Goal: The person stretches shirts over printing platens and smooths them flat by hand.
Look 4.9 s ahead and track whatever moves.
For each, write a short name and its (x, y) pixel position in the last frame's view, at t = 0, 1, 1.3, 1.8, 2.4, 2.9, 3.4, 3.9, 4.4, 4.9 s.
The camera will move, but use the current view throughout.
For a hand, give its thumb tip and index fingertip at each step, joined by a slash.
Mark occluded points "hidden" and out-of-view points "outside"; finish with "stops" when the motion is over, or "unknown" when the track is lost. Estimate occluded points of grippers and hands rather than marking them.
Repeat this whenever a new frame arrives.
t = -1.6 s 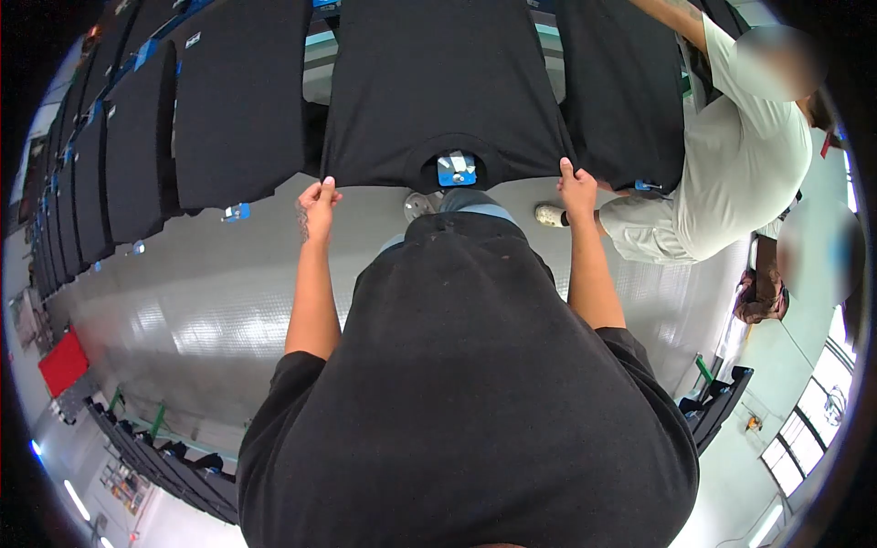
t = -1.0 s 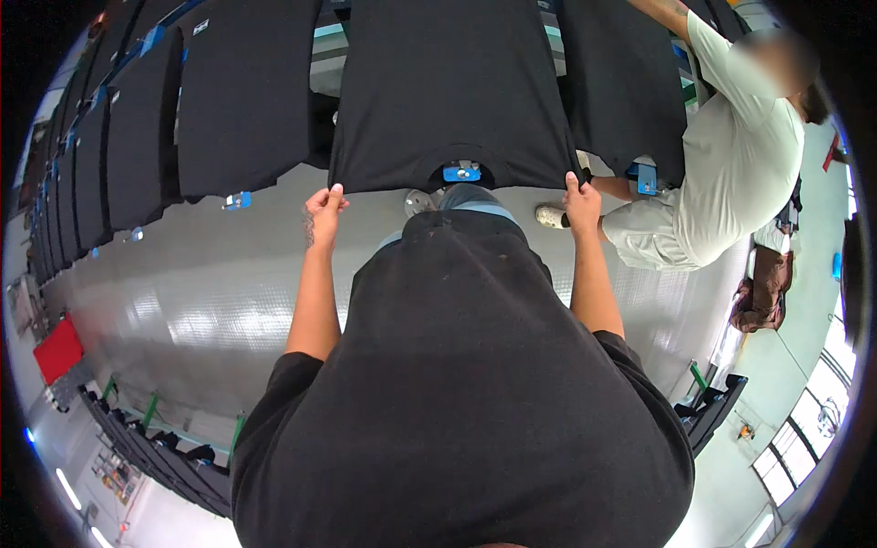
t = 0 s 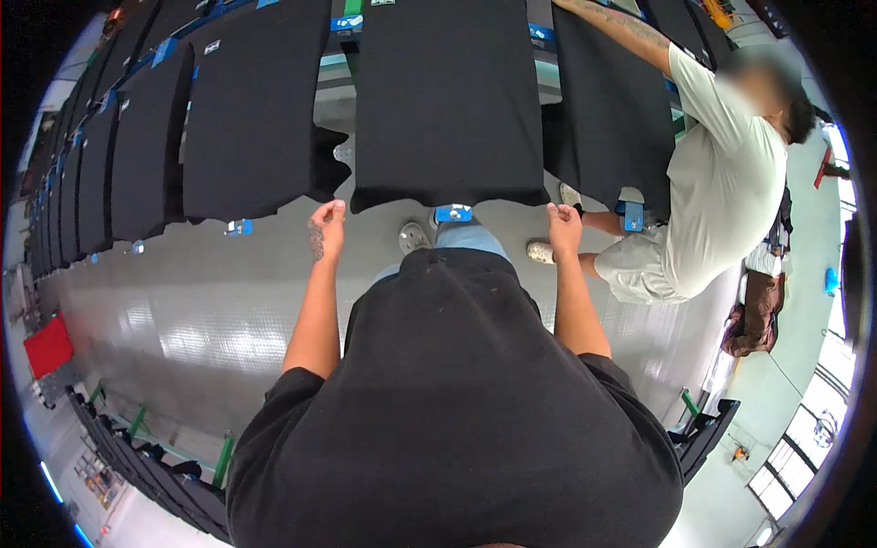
left hand: (341, 201)/(340, 203) (357, 153)/(364, 157) (350, 139)/(362, 140) (345, 137)/(343, 145) (349, 91)/(352, 97) outside outside outside (436, 67)/(428, 41) (439, 205)/(450, 182)
right hand: (552, 205)/(558, 209) (541, 151)/(524, 153) (544, 156)/(530, 155) (547, 141)/(543, 152) (544, 90)/(541, 96) outside/(526, 5) outside/(529, 0) outside (491, 62)/(500, 43) (485, 200)/(484, 169)

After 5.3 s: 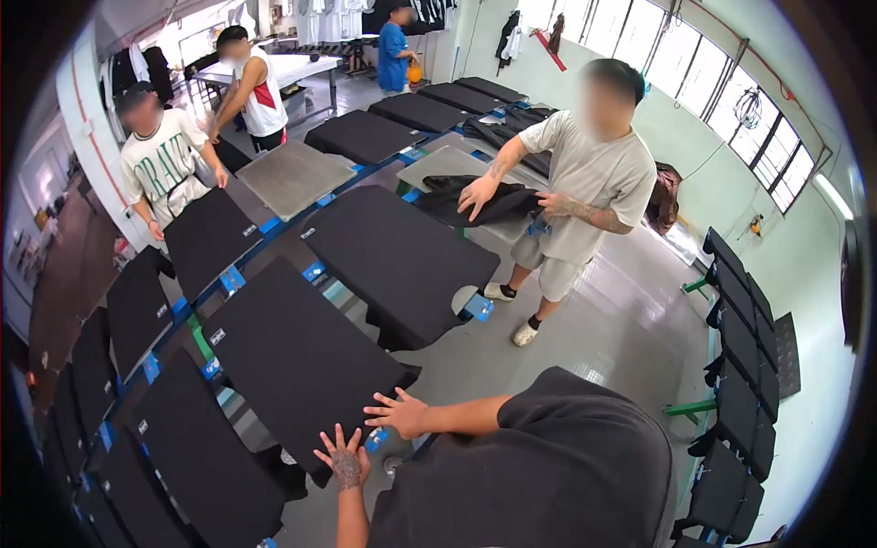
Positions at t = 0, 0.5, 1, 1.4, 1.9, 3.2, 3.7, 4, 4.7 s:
black T-shirt with white label: (395, 258) (395, 258) (395, 258) (395, 258) (395, 258) (402, 255) (409, 253) (413, 255) (424, 264)
left hand: (362, 452)/(359, 429) (343, 446)/(340, 432) (452, 428)/(442, 426) (431, 455)/(427, 460) (421, 364)/(422, 367) (406, 348)/(410, 350) (413, 343)/(419, 351) (422, 348)/(426, 355) (435, 364)/(439, 370)
right hand: (402, 432)/(368, 423) (428, 418)/(412, 418) (563, 402)/(560, 400) (527, 382)/(529, 385) (509, 366)/(510, 368) (488, 249)/(487, 260) (496, 248)/(507, 252) (502, 247)/(515, 252) (516, 258)/(524, 264)

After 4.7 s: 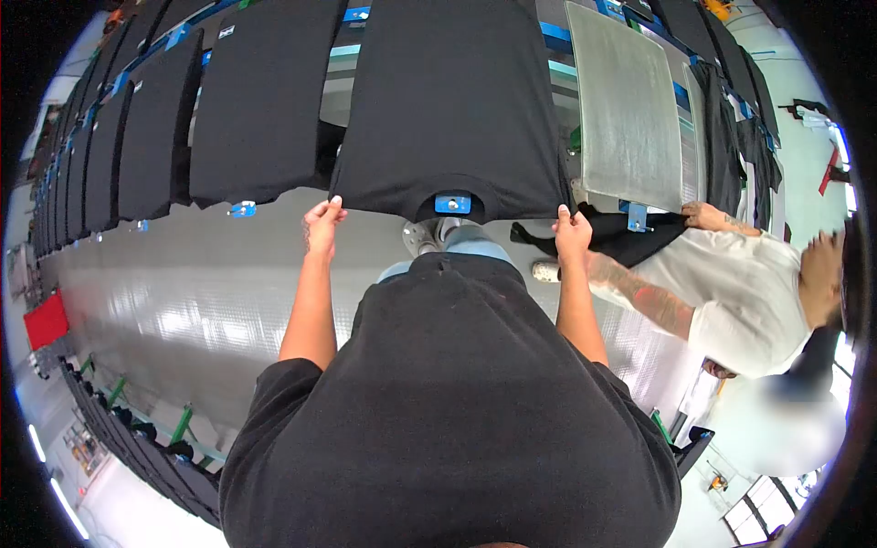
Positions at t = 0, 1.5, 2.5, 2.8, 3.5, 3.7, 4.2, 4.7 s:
black T-shirt with white label: (449, 93) (450, 73) (450, 63) (452, 73) (455, 55) (452, 60) (449, 71) (449, 71)
left hand: (338, 198)/(340, 206) (354, 149)/(347, 149) (352, 136)/(366, 143) (352, 137)/(363, 139) outside outside outside (442, 199)/(455, 176)
right hand: (563, 206)/(561, 222) (545, 158)/(551, 162) (535, 151)/(525, 158) (549, 115)/(534, 136) outside outside outside (473, 194)/(468, 163)

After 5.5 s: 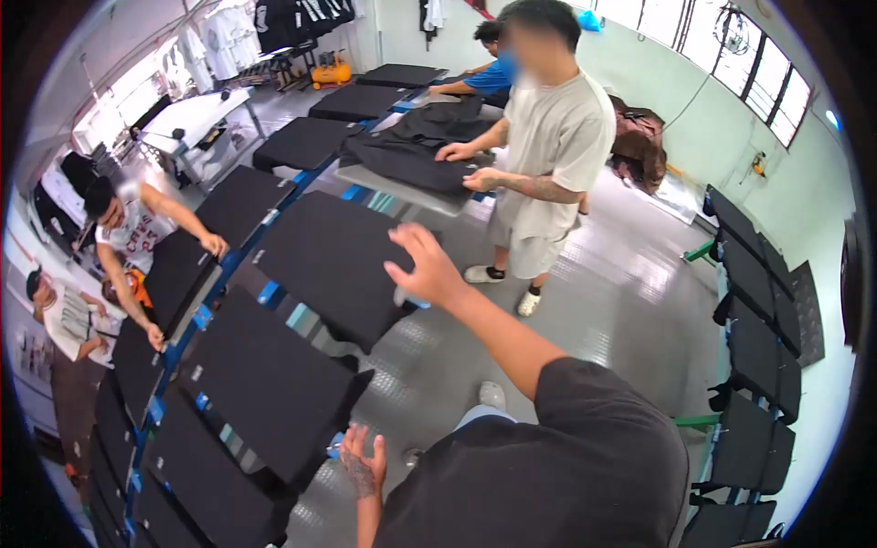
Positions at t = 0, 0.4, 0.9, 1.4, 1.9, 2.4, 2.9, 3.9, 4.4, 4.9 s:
black T-shirt with white label: (336, 260) (336, 260) (336, 260) (336, 260) (347, 269) (343, 262) (351, 265) (360, 265) (361, 265) (351, 265)
left hand: (380, 440)/(366, 431) (452, 366)/(441, 363) (416, 361)/(419, 371) (357, 345)/(365, 346) (358, 354)/(364, 358) (357, 354)/(366, 361) (370, 360)/(379, 365) (380, 368)/(388, 371) (384, 370)/(391, 373) (395, 345)/(403, 354)
right hand: (394, 267)/(398, 236) (535, 162)/(528, 137) (508, 343)/(507, 333) (470, 249)/(474, 264) (432, 232)/(435, 240) (435, 223)/(447, 227) (447, 225)/(458, 231) (456, 231)/(468, 235) (457, 235)/(468, 238) (450, 259)/(458, 261)

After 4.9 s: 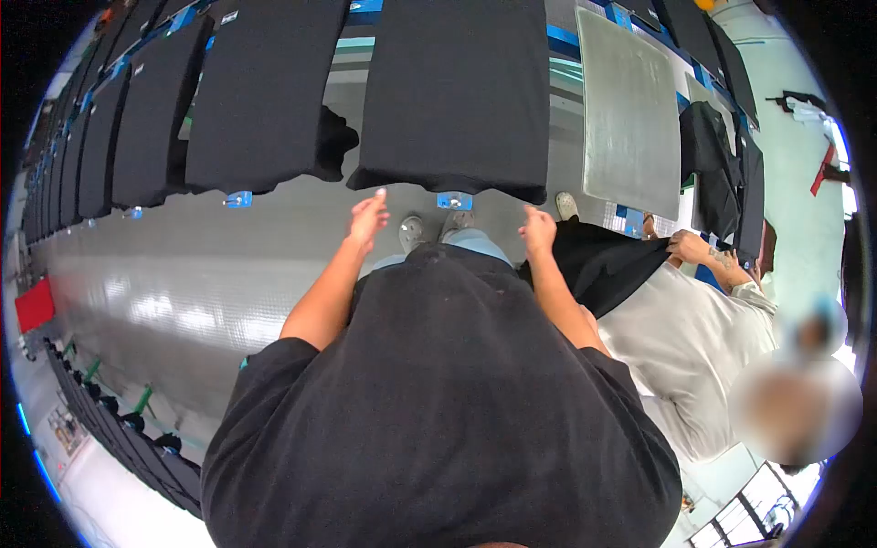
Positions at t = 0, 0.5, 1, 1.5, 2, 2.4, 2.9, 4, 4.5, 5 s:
black T-shirt with white label: (456, 82) (454, 88) (454, 74) (460, 71) (460, 69) (457, 62) (455, 76) stops
left hand: (379, 189)/(379, 200) (440, 180)/(434, 190) (366, 147)/(360, 150) (367, 145)/(365, 147) (367, 24)/(368, 34) outside outside (428, 204)/(454, 180) (419, 203)/(449, 180) (416, 267)/(415, 259)
right hand: (527, 204)/(528, 214) (480, 180)/(487, 197) (548, 168)/(549, 179) (543, 150)/(540, 155) (556, 55)/(553, 64) outside/(542, 2) outside (633, 157)/(683, 149) (697, 262)/(746, 265) (456, 343)/(463, 339)

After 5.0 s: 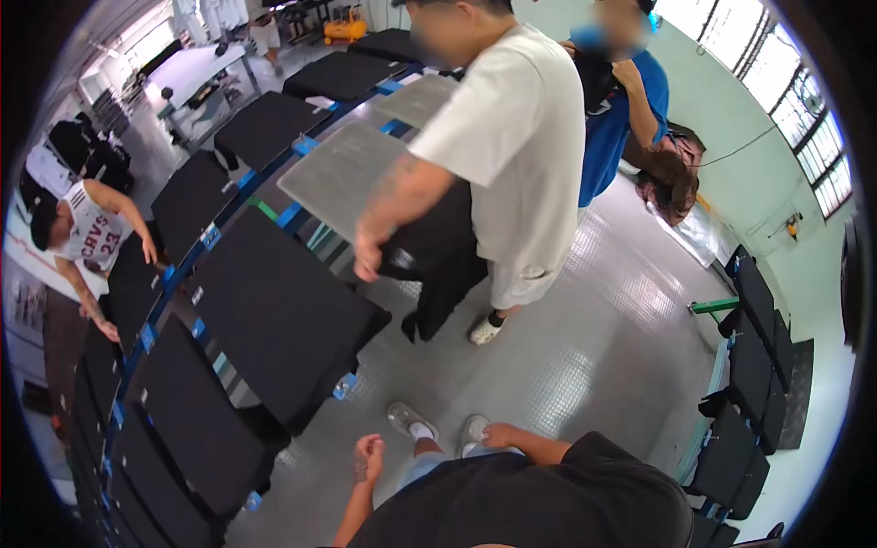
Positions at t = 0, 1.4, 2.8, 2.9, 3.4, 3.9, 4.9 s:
left hand: (381, 442)/(378, 438) (400, 387)/(397, 393) (439, 417)/(437, 420) (422, 419)/(419, 422) (411, 330)/(415, 334) (381, 310)/(385, 315) (317, 349)/(321, 354)
right hand: (482, 448)/(486, 439) (599, 223)/(599, 208) (524, 345)/(518, 339) (523, 344)/(521, 331) (486, 310)/(488, 312) (468, 301)/(474, 302) (436, 350)/(446, 349)

